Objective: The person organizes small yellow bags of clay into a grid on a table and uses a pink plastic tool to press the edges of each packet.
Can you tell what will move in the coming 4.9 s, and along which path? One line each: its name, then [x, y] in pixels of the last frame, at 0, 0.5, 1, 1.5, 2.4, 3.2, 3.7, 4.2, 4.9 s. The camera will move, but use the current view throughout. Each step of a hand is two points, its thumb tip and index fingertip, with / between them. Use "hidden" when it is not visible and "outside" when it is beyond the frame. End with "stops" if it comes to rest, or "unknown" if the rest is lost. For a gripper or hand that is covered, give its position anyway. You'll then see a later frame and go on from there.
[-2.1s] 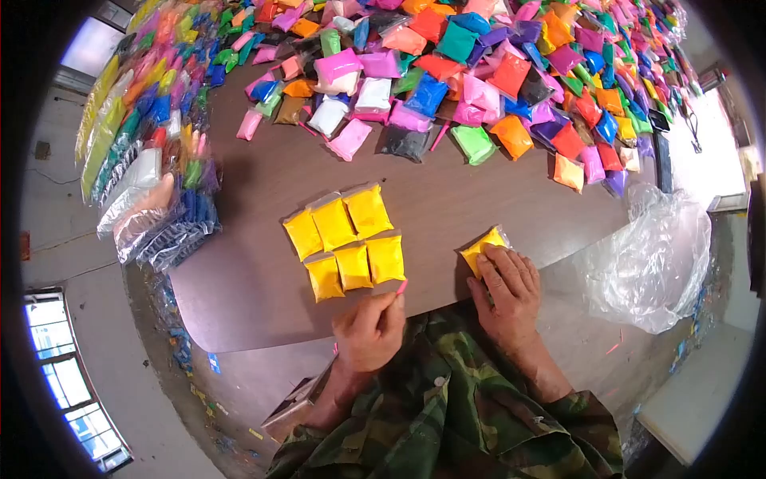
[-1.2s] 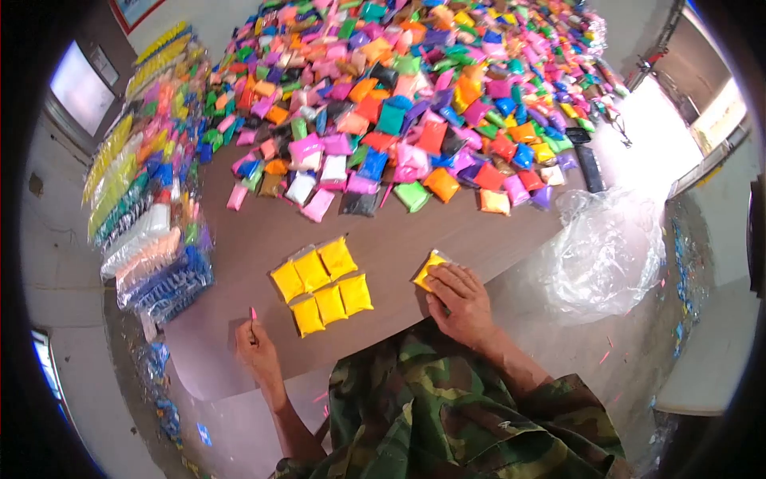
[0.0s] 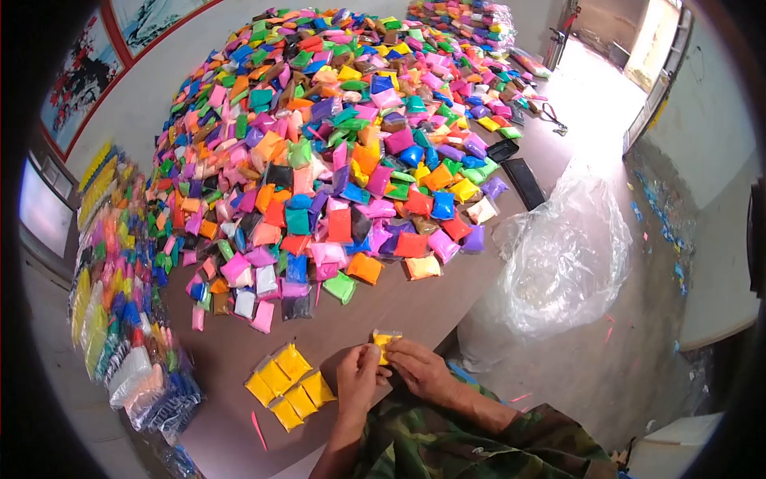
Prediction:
yellow clay bag: [384, 347] [388, 344] [373, 366] [366, 375] [341, 384] [280, 400] [309, 382] [339, 378] [351, 380]
left hand: [375, 350]/[377, 348] [380, 354]/[371, 345] [370, 368]/[365, 368] [360, 378]/[361, 377] [346, 394]/[338, 400] [287, 416]/[288, 415] [313, 403]/[312, 401] [335, 385]/[334, 388] [343, 381]/[342, 388]
right hand: [395, 367]/[391, 356] [396, 353]/[388, 345] [379, 373]/[373, 367] [372, 377]/[371, 376] [344, 387]/[342, 382] [282, 409]/[277, 398] [310, 390]/[306, 380] [344, 384]/[338, 378] [354, 380]/[351, 377]

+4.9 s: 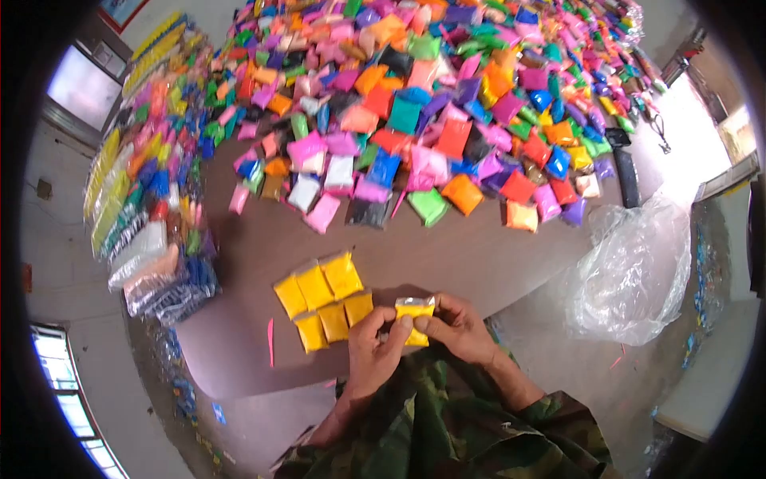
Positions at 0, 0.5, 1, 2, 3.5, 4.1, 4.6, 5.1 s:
yellow clay bag: [414, 320] [409, 323] [404, 322] [393, 320] [390, 324] [374, 350] [367, 365] [371, 366]
left hand: [405, 318]/[399, 325] [403, 325]/[397, 325] [399, 324]/[397, 323] [388, 321]/[382, 320] [385, 338]/[380, 335] [370, 354]/[367, 352] [363, 363]/[360, 358] [369, 374]/[366, 368]
right hand: [418, 321]/[415, 316] [416, 316]/[413, 311] [408, 321]/[408, 318] [405, 322]/[396, 317] [394, 337]/[390, 329] [379, 350]/[377, 346] [372, 363]/[370, 358] [374, 366]/[370, 357]

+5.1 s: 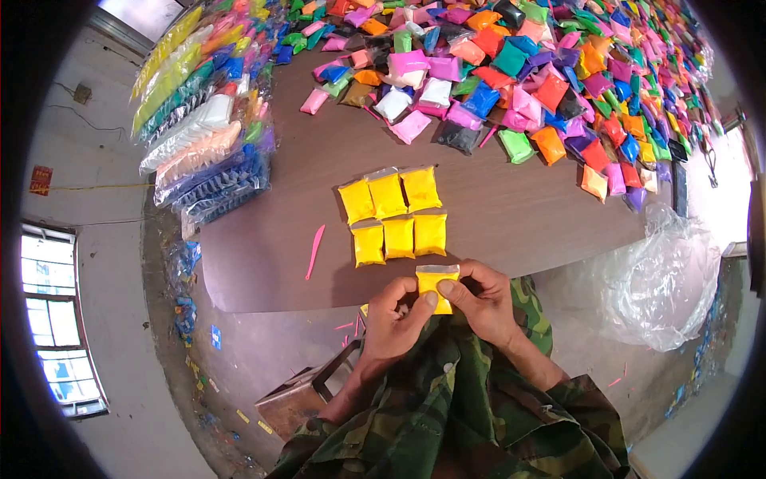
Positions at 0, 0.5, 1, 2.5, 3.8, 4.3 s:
yellow clay bag: [437, 287] [440, 274] [483, 259] [489, 261] [476, 262] [478, 265]
left hand: [432, 297]/[427, 292] [435, 292]/[430, 286] [479, 281]/[472, 272] [481, 270]/[474, 263] stops
right hand: [444, 286]/[441, 275] [447, 280]/[445, 261] [487, 263]/[480, 256] [493, 264]/[491, 254] [493, 261]/[486, 252] [490, 266]/[488, 261]

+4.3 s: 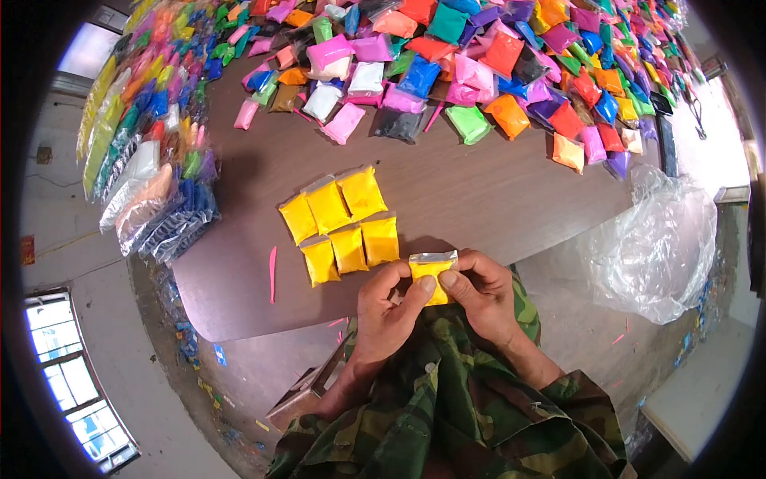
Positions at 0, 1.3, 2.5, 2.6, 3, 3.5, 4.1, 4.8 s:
left hand: [431, 280]/[429, 275] [422, 286]/[416, 283] [407, 285]/[403, 281] [411, 285]/[405, 279] [413, 289]/[409, 282] [421, 297]/[419, 286] [425, 298]/[419, 285] [414, 297]/[408, 289]
right hand: [445, 277]/[443, 271] [443, 282]/[441, 275] [435, 286]/[432, 278] [436, 284]/[431, 274] [439, 283]/[434, 265] [441, 285]/[437, 265] [440, 287]/[438, 261] [428, 297]/[424, 274]

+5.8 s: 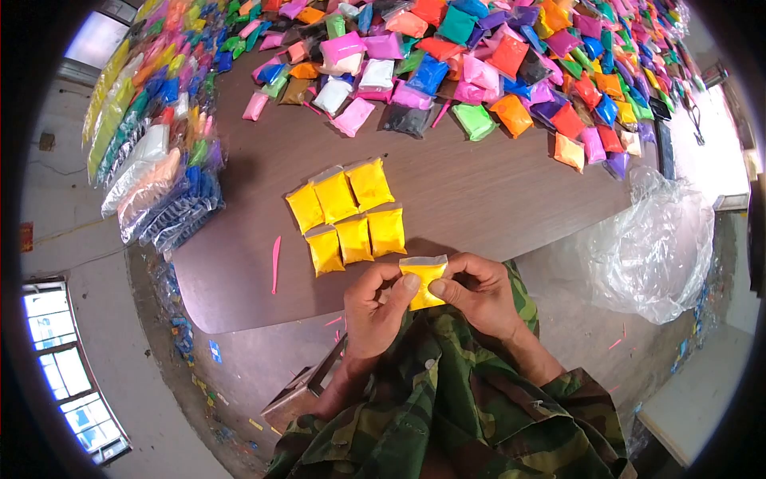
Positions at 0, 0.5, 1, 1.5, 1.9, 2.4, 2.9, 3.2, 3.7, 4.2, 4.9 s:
yellow clay bag: [424, 281] [425, 285] [435, 296] [439, 320] [438, 307] [423, 274] [408, 273] [416, 260] [418, 263] [339, 260] [322, 250]
left hand: [413, 279]/[407, 276] [418, 283]/[413, 278] [433, 313]/[426, 304] [434, 349]/[430, 328] [433, 331]/[428, 311] [421, 290]/[415, 276] [408, 282]/[404, 270] [418, 278]/[414, 267] [419, 281]/[411, 267] [346, 276]/[336, 260] [319, 261]/[312, 249]
right hand: [437, 286]/[435, 277] [439, 282]/[434, 277] [452, 296]/[447, 285] [457, 322]/[451, 309] [456, 314]/[450, 299] [436, 283]/[432, 261] [417, 276]/[412, 261] [425, 263]/[422, 250] [420, 265]/[417, 252] [427, 256]/[423, 235] [436, 249]/[430, 236]

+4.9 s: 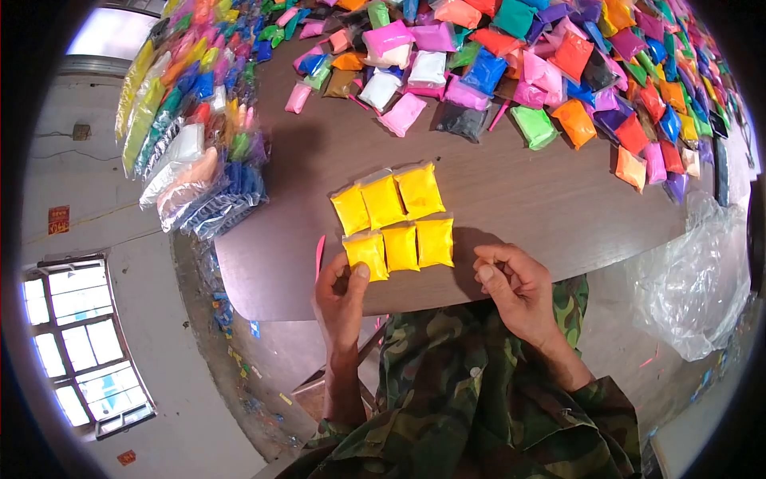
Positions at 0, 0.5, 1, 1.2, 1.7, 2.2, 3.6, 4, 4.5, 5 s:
yellow clay bag: [687, 128] [687, 128] [687, 128] [687, 128] [687, 128] [686, 123] [497, 276] stops
left hand: [362, 268]/[356, 254] [364, 268]/[353, 253] [313, 265]/[326, 258] [297, 255]/[312, 251] [286, 238]/[280, 236] [289, 236]/[284, 235] [487, 288]/[476, 274] [492, 281]/[483, 274] stops
right hand: [485, 270]/[479, 254] [485, 273]/[480, 254] [506, 273]/[501, 257] [522, 270]/[520, 255] [545, 264]/[543, 248] [696, 144]/[694, 118] [504, 272]/[494, 254] [503, 280]/[499, 263] [506, 281]/[501, 272] [505, 277]/[498, 265]

